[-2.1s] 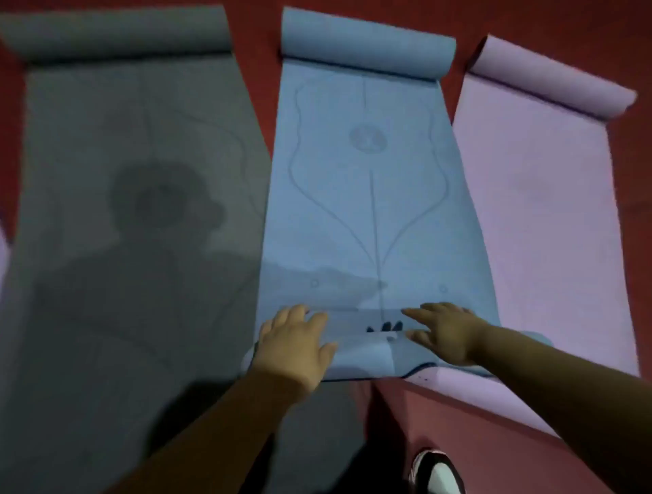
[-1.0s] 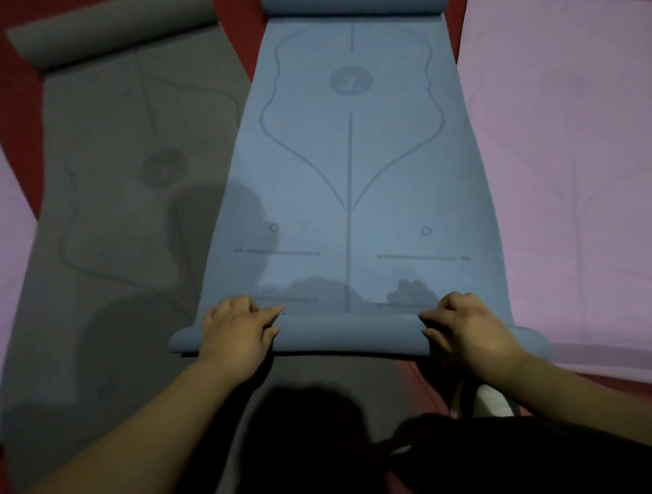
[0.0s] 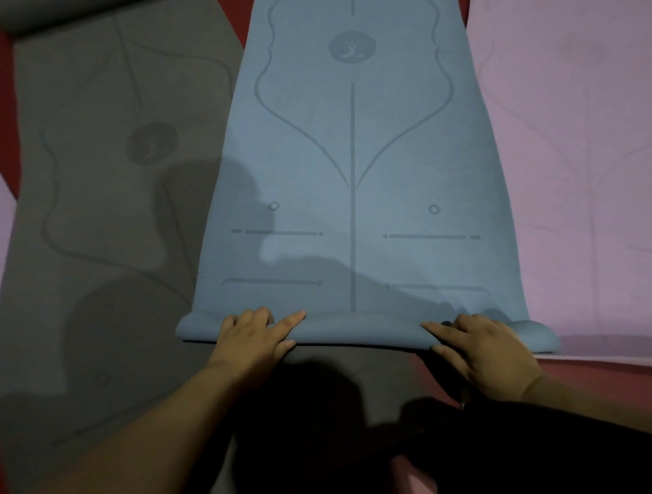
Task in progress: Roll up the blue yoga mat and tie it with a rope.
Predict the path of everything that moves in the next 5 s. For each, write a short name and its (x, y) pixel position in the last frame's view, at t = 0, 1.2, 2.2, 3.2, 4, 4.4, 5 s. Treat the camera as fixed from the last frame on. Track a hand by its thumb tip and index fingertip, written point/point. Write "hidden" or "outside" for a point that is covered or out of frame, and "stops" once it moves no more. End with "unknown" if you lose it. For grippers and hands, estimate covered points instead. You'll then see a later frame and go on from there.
blue yoga mat: (354, 163) (352, 177) (353, 174) (351, 173) (352, 165) (352, 190) (350, 190)
left hand: (292, 338)/(296, 311) (300, 334)/(302, 312) (305, 318)/(299, 298) (310, 341)/(302, 304) (308, 302)/(303, 286) (313, 341)/(312, 319) (320, 358)/(311, 329)
right hand: (436, 343)/(427, 323) (437, 337)/(433, 317) (440, 324)/(433, 312) (428, 337)/(429, 313) (427, 315)/(424, 296) (439, 336)/(423, 318) (434, 344)/(433, 322)

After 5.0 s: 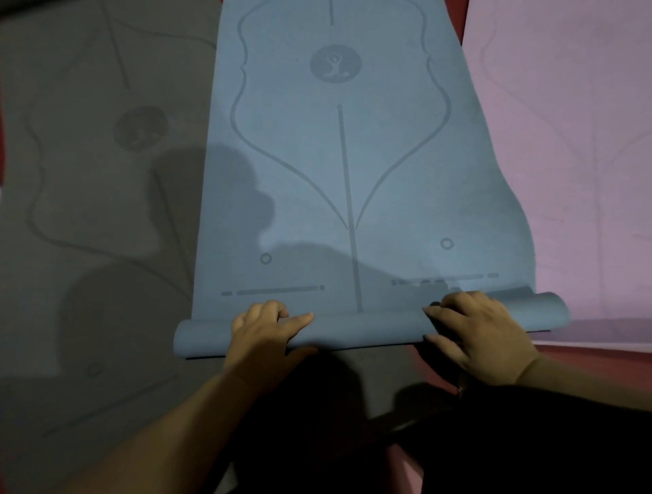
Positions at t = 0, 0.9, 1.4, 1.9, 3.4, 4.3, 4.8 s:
blue yoga mat: (346, 175) (346, 172) (346, 171) (345, 169) (346, 157) (347, 153) (345, 161)
left hand: (316, 347)/(307, 318) (309, 334)/(306, 303) (302, 321)/(302, 294) (304, 304)/(307, 280) (314, 298)/(302, 258) (320, 280)/(304, 246) (312, 290)/(302, 258)
right hand: (432, 332)/(431, 311) (429, 319)/(424, 297) (426, 317)/(423, 292) (429, 313)/(428, 286) (422, 287)/(419, 256) (415, 269)/(414, 243) (418, 291)/(408, 256)

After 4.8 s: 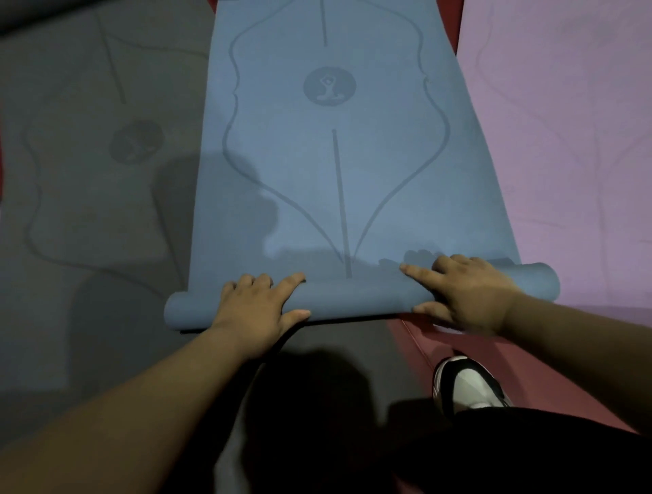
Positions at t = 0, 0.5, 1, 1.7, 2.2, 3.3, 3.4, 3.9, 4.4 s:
blue yoga mat: (339, 173) (337, 207) (336, 209) (335, 205) (336, 198) (334, 189) (334, 188) (334, 183) (335, 177)
left hand: (307, 306)/(298, 271) (305, 356)/(300, 315) (310, 365)/(300, 327) (310, 330)/(306, 304) (314, 322)/(308, 287) (318, 309)/(306, 274) (317, 325)/(302, 279) (321, 310)/(304, 267) (314, 298)/(302, 259)
right hand: (417, 304)/(407, 267) (421, 359)/(406, 321) (416, 344)/(399, 311) (407, 326)/(394, 296) (404, 333)/(402, 292) (401, 316)/(400, 279) (400, 313)/(398, 277) (400, 314)/(406, 270) (397, 292)/(394, 253)

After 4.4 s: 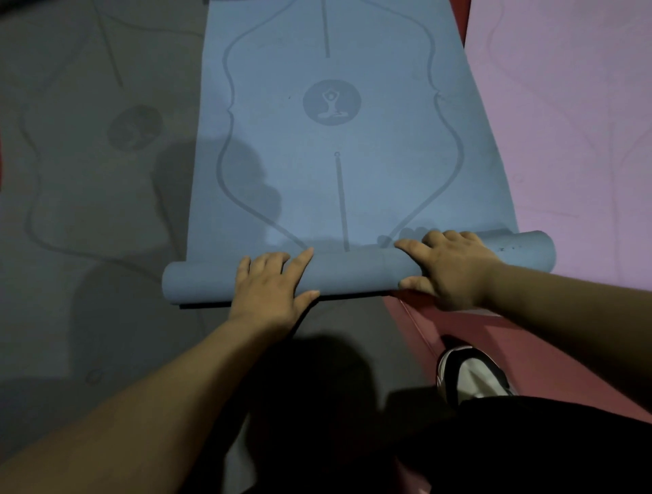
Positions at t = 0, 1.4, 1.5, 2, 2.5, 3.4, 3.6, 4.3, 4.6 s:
blue yoga mat: (339, 163) (341, 218) (340, 216) (339, 211) (340, 204) (339, 192) (339, 189) (339, 180) (339, 176)
left hand: (318, 286)/(306, 247) (319, 360)/(326, 322) (319, 358)/(323, 322) (322, 356)/(317, 309) (328, 355)/(313, 310) (330, 327)/(310, 284) (328, 314)/(313, 274) (325, 300)/(306, 262) (325, 292)/(306, 256)
right hand: (402, 281)/(400, 241) (419, 375)/(401, 322) (419, 371)/(400, 321) (414, 349)/(399, 302) (411, 340)/(396, 299) (405, 313)/(404, 273) (407, 323)/(414, 279) (405, 310)/(414, 264) (404, 296)/(409, 256)

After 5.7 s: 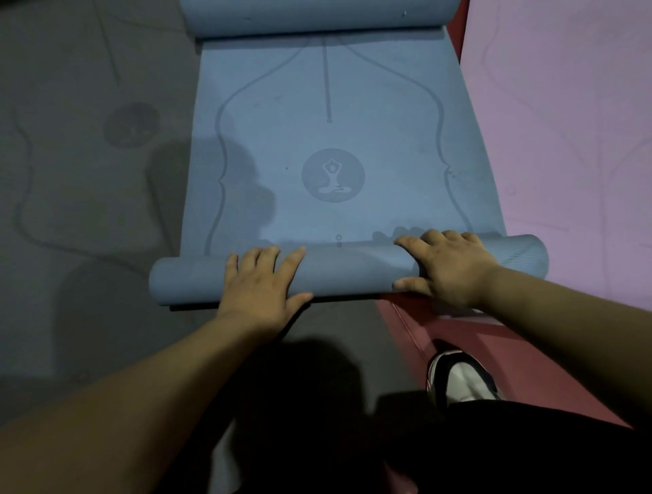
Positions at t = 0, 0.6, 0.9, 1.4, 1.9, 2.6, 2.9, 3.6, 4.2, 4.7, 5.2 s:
blue yoga mat: (333, 171) (334, 157) (333, 152) (335, 162) (333, 219) (333, 215) (333, 212) (333, 206) (333, 200) (334, 195) (333, 187)
left hand: (312, 290)/(297, 247) (318, 284)/(299, 233) (317, 277)/(301, 229) (317, 290)/(301, 241) (315, 379)/(305, 344) (322, 362)/(307, 320) (319, 342)/(306, 310) (326, 341)/(312, 299) (326, 326)/(308, 285) (323, 338)/(301, 297) (320, 312)/(303, 265)
right hand: (396, 282)/(400, 239) (401, 274)/(405, 231) (401, 280)/(402, 230) (409, 290)/(401, 242) (429, 377)/(399, 315) (417, 348)/(395, 305) (406, 355)/(392, 303) (394, 343)/(393, 294) (391, 335)/(394, 286) (391, 326)/(389, 275) (394, 324)/(398, 278)

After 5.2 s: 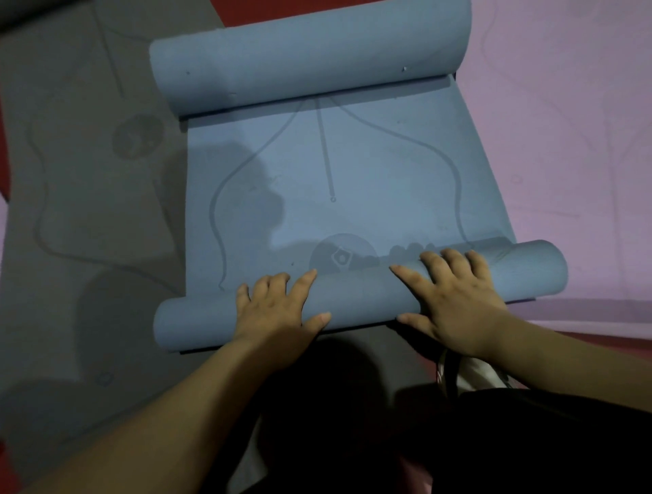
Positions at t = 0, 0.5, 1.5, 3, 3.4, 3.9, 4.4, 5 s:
blue yoga mat: (334, 185) (332, 181) (332, 174) (332, 222) (329, 218) (329, 213) (328, 208) (329, 202)
left hand: (327, 309)/(308, 264) (319, 305)/(301, 261) (318, 286)/(296, 243) (320, 360)/(302, 302) (317, 337)/(307, 291) (318, 342)/(296, 295) (314, 329)/(294, 282) (311, 313)/(292, 264)
right hand: (400, 317)/(403, 272) (397, 294)/(393, 247) (403, 286)/(400, 237) (423, 343)/(404, 282) (416, 330)/(400, 274) (410, 321)/(396, 263) (404, 312)/(393, 255) (402, 302)/(390, 246)

